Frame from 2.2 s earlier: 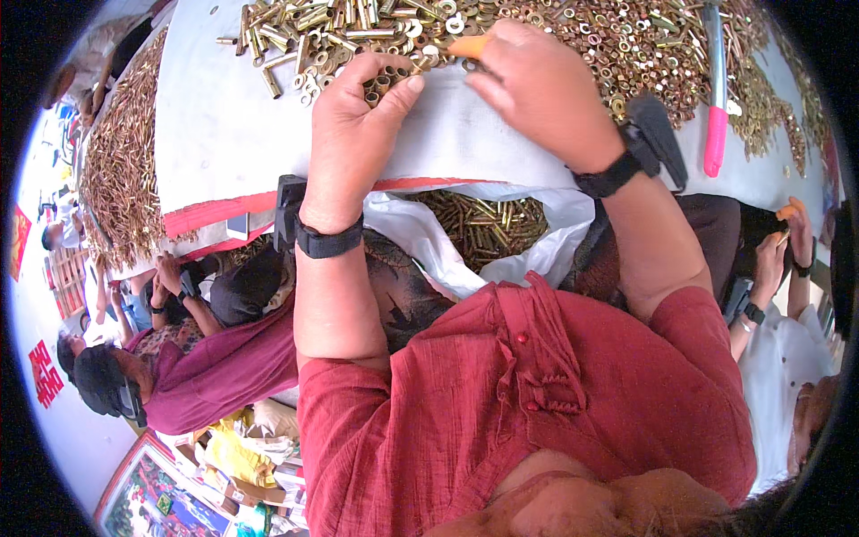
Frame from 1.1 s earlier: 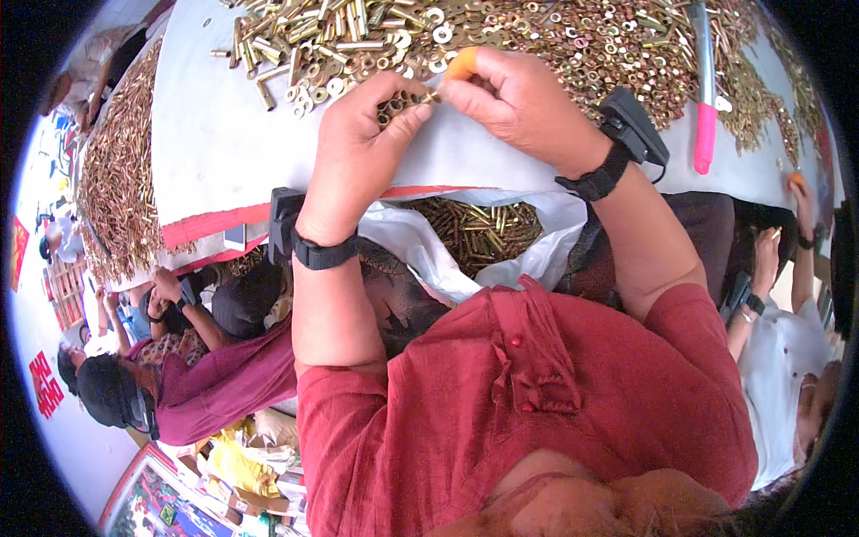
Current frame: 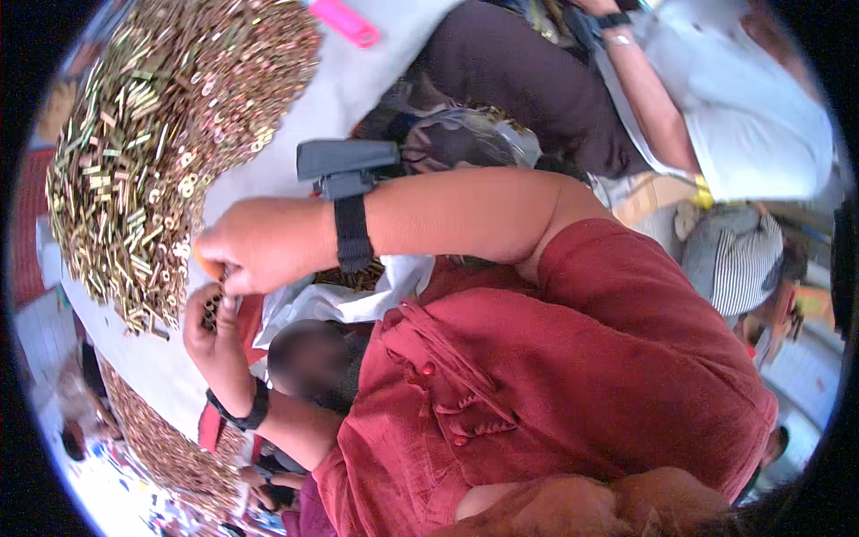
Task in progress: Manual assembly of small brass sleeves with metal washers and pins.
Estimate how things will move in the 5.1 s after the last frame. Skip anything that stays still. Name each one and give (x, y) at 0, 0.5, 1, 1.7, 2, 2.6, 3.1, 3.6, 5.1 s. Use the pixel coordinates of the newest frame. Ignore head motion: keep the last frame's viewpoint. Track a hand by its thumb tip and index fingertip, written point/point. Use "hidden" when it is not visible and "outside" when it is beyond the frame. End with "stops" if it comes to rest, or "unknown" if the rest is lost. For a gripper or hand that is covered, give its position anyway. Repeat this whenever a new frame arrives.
bunch of brass sleeves: (211, 313) (302, 382) (337, 394) (354, 399) (360, 399) (320, 401) (293, 399) (320, 379) (157, 288)
brass sleeve bolt with washer: (223, 286) (311, 361) hidden hidden hidden (323, 380) hidden hidden hidden
left hand: (228, 293)/(222, 289) (317, 366)/(309, 358) (352, 374)/(344, 368) (367, 378)/(360, 371) (374, 374)/(368, 369) (326, 381)/(319, 370) (296, 386)/(288, 380) (322, 358)/(317, 354) (161, 267)/(159, 266)
right hand: (233, 294)/(223, 273) (327, 368)/(313, 358) (346, 372)/(336, 363) (368, 388)/(358, 368) (371, 381)/(370, 349) (351, 398)/(333, 369) (363, 426)/(317, 403) (331, 360)/(313, 346) (202, 115)/(188, 112)

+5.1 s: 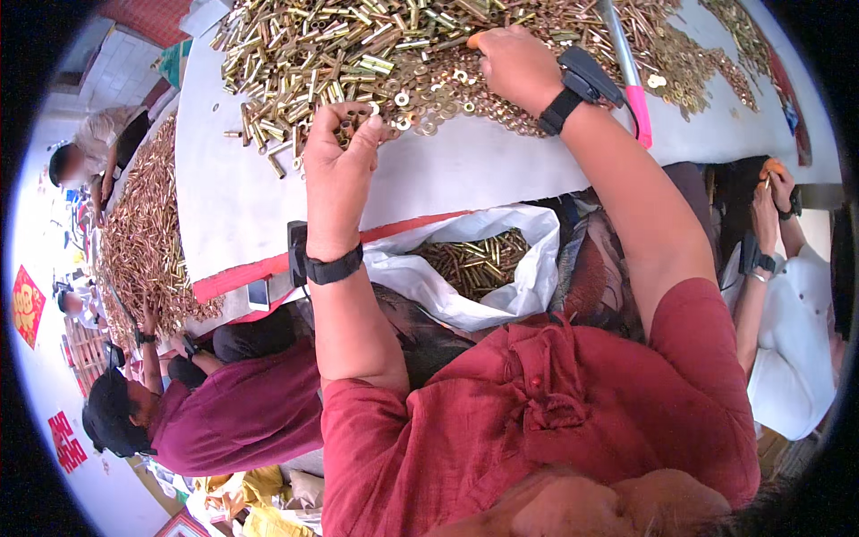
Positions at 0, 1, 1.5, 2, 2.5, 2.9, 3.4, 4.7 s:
bunch of brass sleeves: (349, 129) (373, 136) (392, 146) (355, 135) (357, 140) (387, 148) (394, 153) (394, 161)
brass threaded pin: hidden (455, 81) (438, 115) (413, 130) (358, 119) (405, 132) (419, 137) (424, 153)
flat metal washer: hidden hidden hidden hidden hidden (435, 121) (423, 126) (427, 151)
left hand: (376, 118)/(370, 116) (393, 133)/(390, 127) (419, 145)/(416, 132) (380, 123)/(379, 118) (367, 123)/(372, 121) (410, 148)/(404, 143) (421, 152)/(415, 147) (421, 163)/(417, 154)
right hand: (487, 58)/(477, 43) (453, 90)/(437, 64) (440, 121)/(427, 105) (432, 146)/(437, 143) (440, 145)/(441, 125) (441, 125)/(444, 117) (432, 134)/(432, 121) (431, 158)/(427, 138)

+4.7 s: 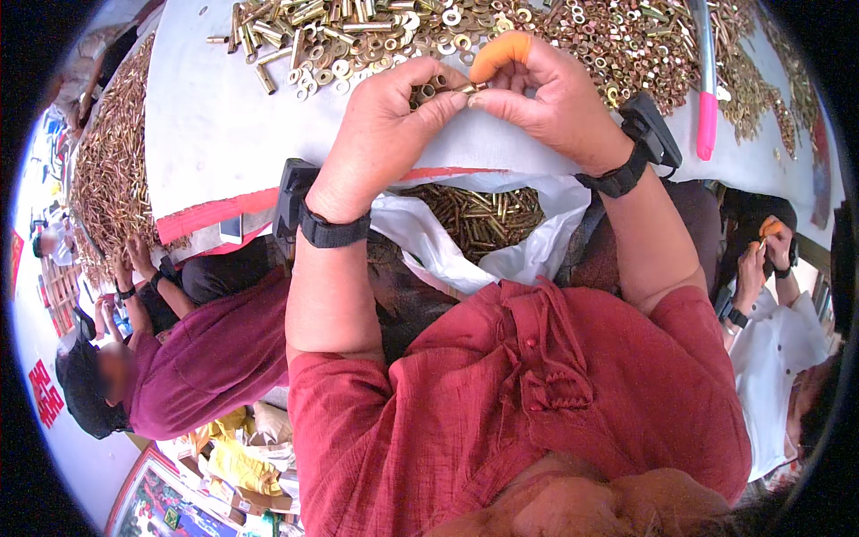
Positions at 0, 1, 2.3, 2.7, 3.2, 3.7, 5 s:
bunch of brass sleeves: (427, 91) (378, 81) (420, 88) (432, 96) (428, 93) (415, 85) (429, 119)
brass threaded pin: (468, 90) (422, 70) (461, 81) (473, 93) (465, 89) (455, 75) hidden
flat metal washer: (472, 89) (425, 67) (461, 81) (475, 92) (466, 88) (459, 71) hidden
small brass nut: hidden hidden (498, 71) (488, 89) (476, 83) (462, 67) hidden
left hand: (462, 101)/(457, 90) (424, 81)/(416, 78) (451, 97)/(442, 85) (462, 107)/(451, 94) (460, 100)/(450, 95) (453, 90)/(443, 85) (467, 130)/(464, 124)
right hand: (478, 99)/(477, 73) (529, 69)/(531, 46) (510, 82)/(505, 67) (489, 98)/(490, 77) (482, 86)/(480, 67) (502, 61)/(480, 64) outside

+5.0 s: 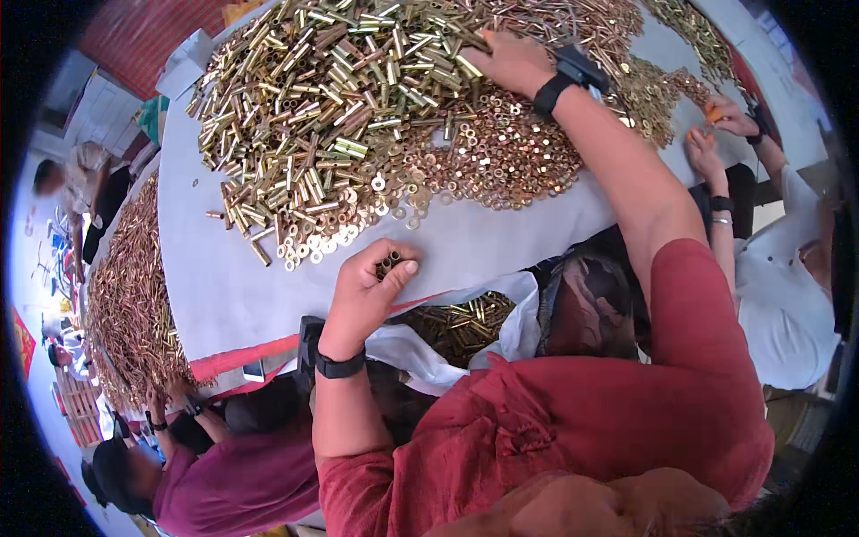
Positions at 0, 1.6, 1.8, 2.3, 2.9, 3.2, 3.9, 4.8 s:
bunch of brass sleeves: (387, 264) (384, 253) (391, 251) (384, 256) (386, 248) (384, 253) (387, 246) (374, 243)
pink-handled metal hand rake: hidden (543, 61) (556, 94) (607, 25) (565, 73) (566, 113) (527, 152) (573, 105)
left hand: (415, 266)/(413, 261) (411, 255)/(411, 253) (415, 253)/(415, 251) (411, 256)/(411, 254) (412, 249)/(411, 247) (412, 255)/(412, 253) (410, 250)/(412, 245) (398, 240)/(393, 234)
right hand: (465, 54)/(485, 36) (537, 70)/(543, 48) (547, 112)/(560, 78) (601, 35)/(607, 9) (556, 87)/(563, 58) (557, 137)/(571, 88) (518, 173)/(536, 108) (568, 122)/(571, 108)

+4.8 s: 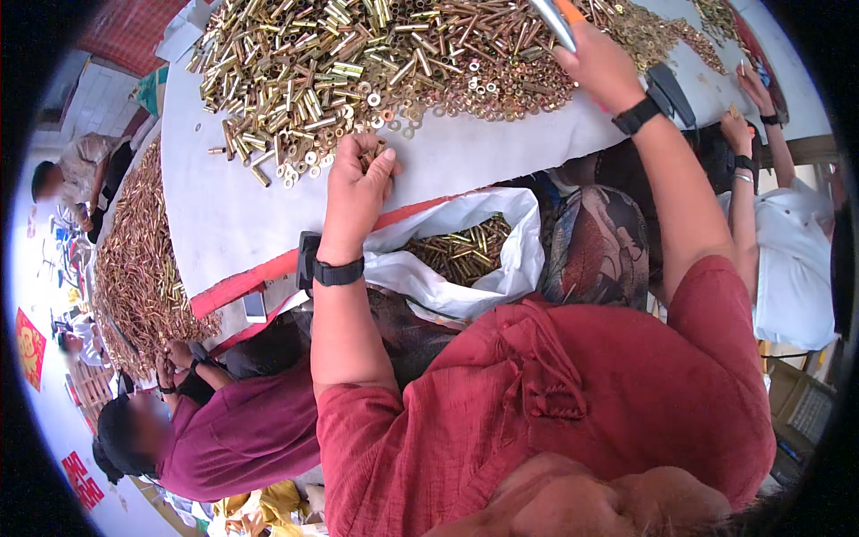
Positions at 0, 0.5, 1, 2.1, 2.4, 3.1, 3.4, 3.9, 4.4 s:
bunch of brass sleeves: (369, 157) (362, 150) (366, 160) (354, 150) (350, 151) (355, 148) (361, 148) (371, 148) (349, 147)
brass threaded pin: hidden hidden (400, 125) (386, 138) (354, 134) (371, 133) (378, 134) (390, 137) (371, 133)
flat metal washer: hidden hidden hidden hidden hidden hidden hidden (390, 133) (371, 132)
left hand: (393, 152)/(387, 148) (379, 141)/(385, 138) (364, 135)/(372, 130) (364, 130)/(365, 127) (350, 130)/(359, 125) (372, 142)/(377, 143) (386, 136)/(385, 146) (394, 146)/(395, 148) (374, 141)/(374, 140)
right hand: (557, 44)/(560, 33) (450, 78)/(443, 57) (422, 127)/(405, 113) (401, 147)/(384, 105) (431, 107)/(422, 91) (426, 119)/(426, 108) (418, 102)/(420, 94) (402, 130)/(396, 120) (434, 102)/(417, 85)

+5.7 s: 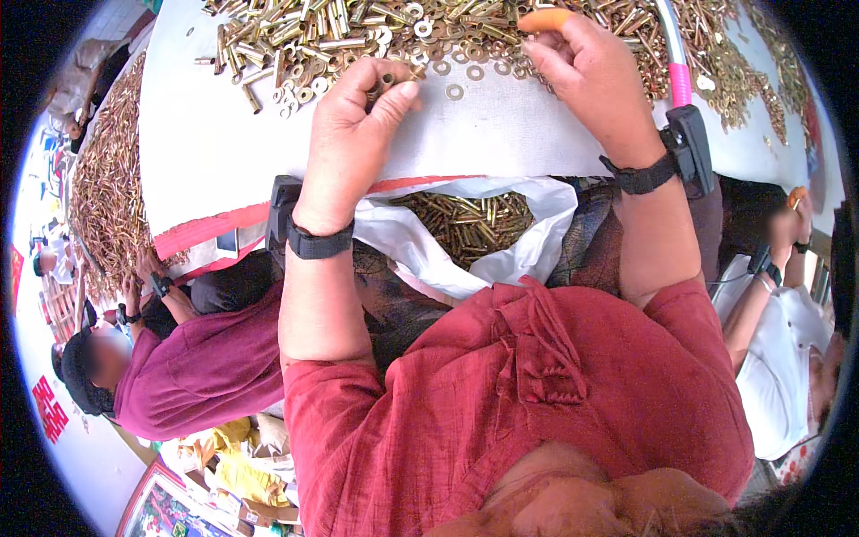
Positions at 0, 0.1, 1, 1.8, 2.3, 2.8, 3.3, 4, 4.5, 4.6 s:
bunch of brass sleeves: (381, 87) (380, 86) (414, 102) (423, 106) (410, 98) (462, 155) (403, 90) (385, 79) (384, 96) (387, 96)
brass threaded pin: (413, 77) (413, 74) (448, 94) (454, 99) (447, 90) (493, 173) hidden hidden hidden hidden
brass threaded pin: hidden hidden hidden hidden hidden hidden hidden hidden (545, 11) (509, 20)
flat metal washer: (416, 74) (416, 72) (453, 92) (459, 96) (451, 88) (496, 173) hidden hidden hidden hidden
small brass nut: hidden hidden (481, 83) (466, 89) (455, 84) (501, 175) hidden hidden hidden hidden
left hand: (412, 90)/(409, 87) (411, 89)/(407, 86) (437, 110)/(432, 100) (447, 119)/(443, 110) (440, 103)/(439, 102) (479, 176)/(480, 167) (424, 88)/(429, 74) (381, 61)/(390, 65) (374, 55)/(391, 51) (380, 56)/(395, 41)
right hand: (531, 54)/(522, 28) (528, 65)/(521, 41) (491, 92)/(476, 76) (463, 90)/(470, 85) (483, 61)/(462, 82) (544, 33)/(532, 29) (497, 47)/(505, 34) (565, 22)/outside (544, 25)/outside (512, 32)/(505, 2)

